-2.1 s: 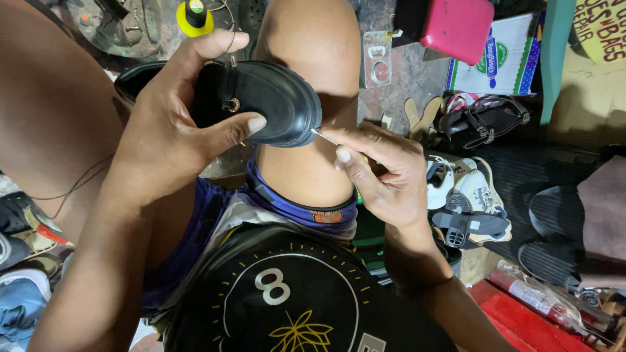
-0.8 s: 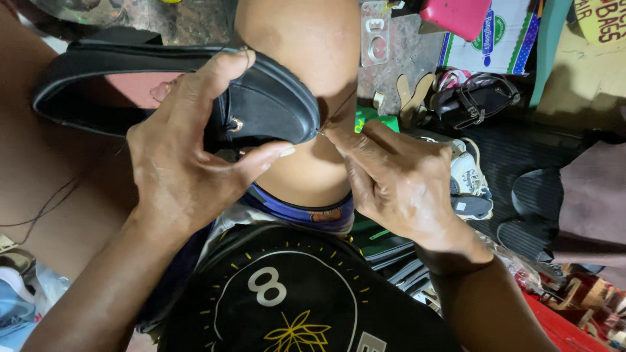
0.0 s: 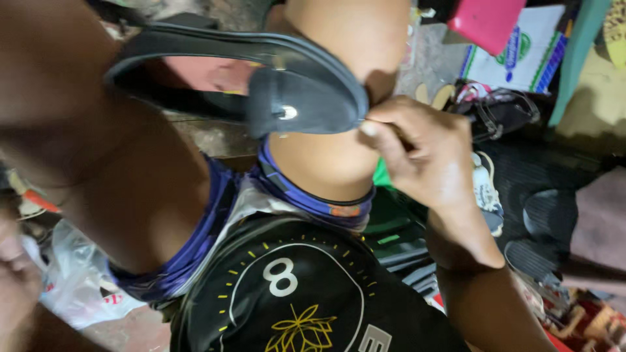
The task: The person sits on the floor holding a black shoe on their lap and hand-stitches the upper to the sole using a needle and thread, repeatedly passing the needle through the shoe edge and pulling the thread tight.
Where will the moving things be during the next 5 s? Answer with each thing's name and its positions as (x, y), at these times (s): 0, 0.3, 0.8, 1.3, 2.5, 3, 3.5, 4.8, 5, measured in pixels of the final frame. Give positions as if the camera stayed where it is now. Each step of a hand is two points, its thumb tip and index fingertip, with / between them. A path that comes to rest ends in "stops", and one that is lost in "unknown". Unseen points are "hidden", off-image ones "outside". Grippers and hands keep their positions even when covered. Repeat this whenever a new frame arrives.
black leather loafer: (243, 83) (283, 96) (247, 92) (258, 96) (254, 100) (249, 100) (255, 95) (253, 100) (255, 101)
brass-handled stitching awl: (377, 124) (427, 113) (411, 115) (420, 125) (414, 123) (411, 125) (409, 124) (370, 120) (388, 119)
black thread: (83, 181) (101, 161) (43, 177) (60, 175) (82, 175) (85, 175) (88, 175) (72, 175) (89, 174)
left hand: (68, 209)/(15, 187) (36, 231)/outside (216, 155)/(222, 122) (257, 163)/(227, 127) (260, 174)/(255, 164) (137, 149)/(160, 158) (258, 131)/(270, 111) (262, 139)/(264, 139) (263, 143)/(272, 140)
right hand: (368, 121)/(372, 118) (393, 109)/(400, 109) (383, 116)/(387, 113) (398, 126)/(397, 120) (394, 129)/(390, 116) (390, 129)/(400, 120) (386, 131)/(400, 117) (365, 127)/(387, 113) (363, 121)/(404, 103)

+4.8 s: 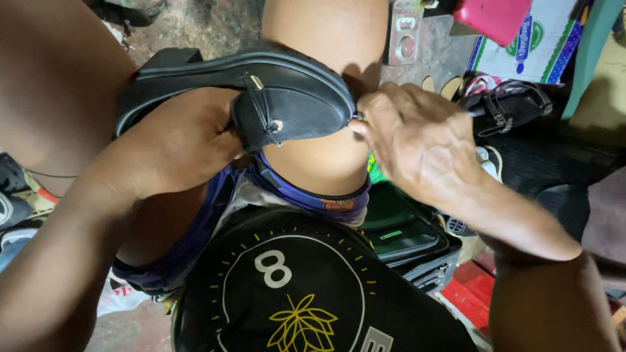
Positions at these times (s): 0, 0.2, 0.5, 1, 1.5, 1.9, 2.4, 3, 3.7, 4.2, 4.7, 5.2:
black leather loafer: (241, 98) (243, 98) (241, 99) (238, 98) (243, 102) (252, 103) (231, 105) (238, 105) (242, 100) (239, 101) (234, 100) (234, 100)
brass-handled stitching awl: (360, 116) (377, 115) (357, 118) (407, 98) (422, 128) (406, 127) (409, 135) (407, 136) (405, 136) (379, 124) (379, 116) (380, 112)
black thread: (54, 175) (64, 174) (85, 177) (74, 170) (90, 165) (115, 164) (82, 166) (77, 163) (88, 164) (62, 167) (58, 168) (56, 169)
left hand: (250, 137)/(254, 137) (251, 140)/(261, 138) (248, 137)/(262, 131) (239, 135)/(260, 130) (362, 161)/(359, 126) (352, 132)/(360, 88) (373, 151)/(397, 77) (371, 166)/(401, 65) (319, 153)/(340, 99) (217, 154)/(209, 142) (222, 154)/(212, 134) (200, 167)/(187, 138)
right hand: (356, 123)/(377, 108) (352, 118)/(393, 98) (350, 126)/(380, 118) (384, 108)/(432, 108) (396, 135)/(439, 137) (359, 151)/(370, 114) (369, 143)/(383, 140) (552, 42)/(545, 50) (427, 128)/(403, 96) (335, 132)/(360, 94) (335, 120)/(363, 83) (341, 114)/(367, 75)

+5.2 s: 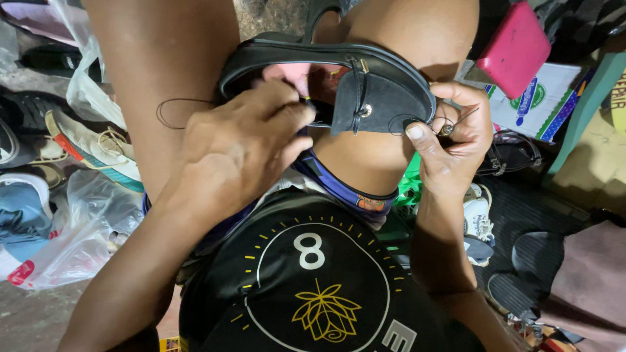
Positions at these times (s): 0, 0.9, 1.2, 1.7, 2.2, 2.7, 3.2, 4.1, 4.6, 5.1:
black leather loafer: (331, 88) (330, 90) (328, 89) (329, 86) (337, 89) (349, 91) (341, 89) (332, 91) (332, 91) (355, 89)
brass-handled stitching awl: (447, 128) (452, 136) (446, 132) (439, 134) (465, 162) (446, 148) (484, 159) (489, 97) (493, 113) (497, 126)
black thread: (178, 111) (159, 108) (157, 118) (153, 117) (159, 119) (180, 117) (202, 115) (179, 126) (177, 122) (199, 108)
left hand: (296, 140)/(301, 110) (103, 123)/(86, 141) (61, 116)/(56, 118) (314, 113)/(302, 103) (326, 114)/(300, 115) (319, 104)/(295, 127) (329, 118)/(318, 117) (323, 126)/(283, 149) (311, 113)/(274, 142) (397, 135)/(365, 85)
right hand: (411, 123)/(441, 93) (400, 133)/(440, 102) (400, 131)/(439, 99) (394, 130)/(433, 101) (419, 178)/(469, 104) (406, 148)/(424, 132) (513, 142)/(497, 139) (469, 86)/(463, 110) (495, 73)/(477, 99) (529, 100)/(487, 96)

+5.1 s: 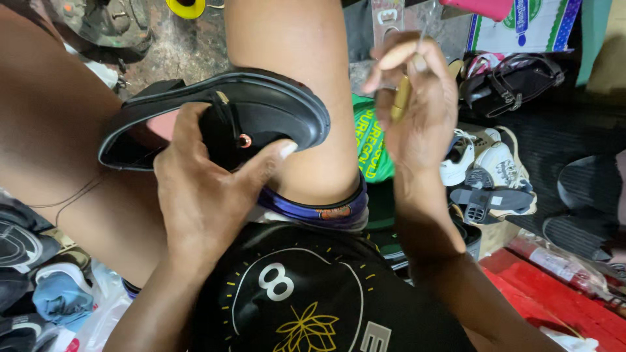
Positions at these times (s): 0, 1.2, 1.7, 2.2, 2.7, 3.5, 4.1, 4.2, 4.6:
black leather loafer: (217, 119) (212, 126) (200, 125) (209, 128) (230, 120) (231, 120) (211, 121) (215, 120) (218, 118)
brass-handled stitching awl: (402, 93) (349, 150) (329, 143) (364, 132) (387, 114) (378, 116) (349, 123) (336, 127) (333, 124)
black thread: (70, 200) (70, 200) (70, 200) (97, 207) (115, 211) (37, 210) (56, 203) (65, 199) (51, 217)
left hand: (287, 146)/(232, 109) (284, 163)/(231, 125) (285, 158)/(230, 123) (111, 233)/(106, 230) (61, 245)/(56, 254) (153, 227)/(147, 228) (217, 146)/(225, 126) (224, 147)/(243, 129) (231, 158)/(255, 139)
right hand: (419, 52)/(381, 62) (358, 155)/(337, 134) (352, 140)/(328, 138) (343, 136)/(343, 133) (358, 117)/(359, 115) (361, 119)/(356, 111) (346, 129)/(339, 114) (343, 132)/(333, 118) (349, 126)/(352, 121)

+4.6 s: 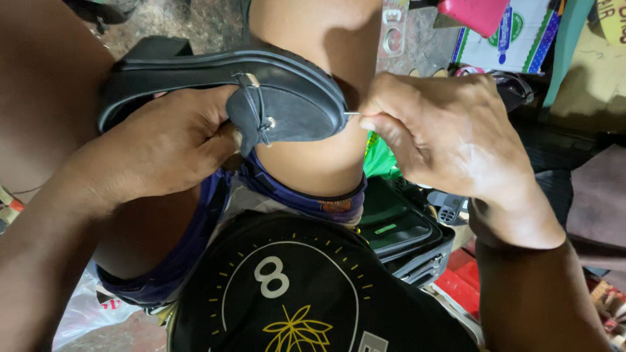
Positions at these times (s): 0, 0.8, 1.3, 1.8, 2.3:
black leather loafer: (230, 93) (229, 98) (230, 99) (224, 102) (245, 100)
brass-handled stitching awl: (357, 114) (355, 126) (376, 115) (377, 111) hidden
black thread: (27, 191) (19, 181) (51, 172) (68, 171) (98, 172)
left hand: (238, 140)/(265, 122) (233, 152)/(244, 149) (236, 145)/(249, 142) (228, 147)/(253, 141) (293, 161)/(276, 129)
right hand: (374, 118)/(379, 114) (359, 126)/(365, 117) (356, 127)/(398, 99) (354, 127)/(406, 114) (397, 125)/(431, 130)

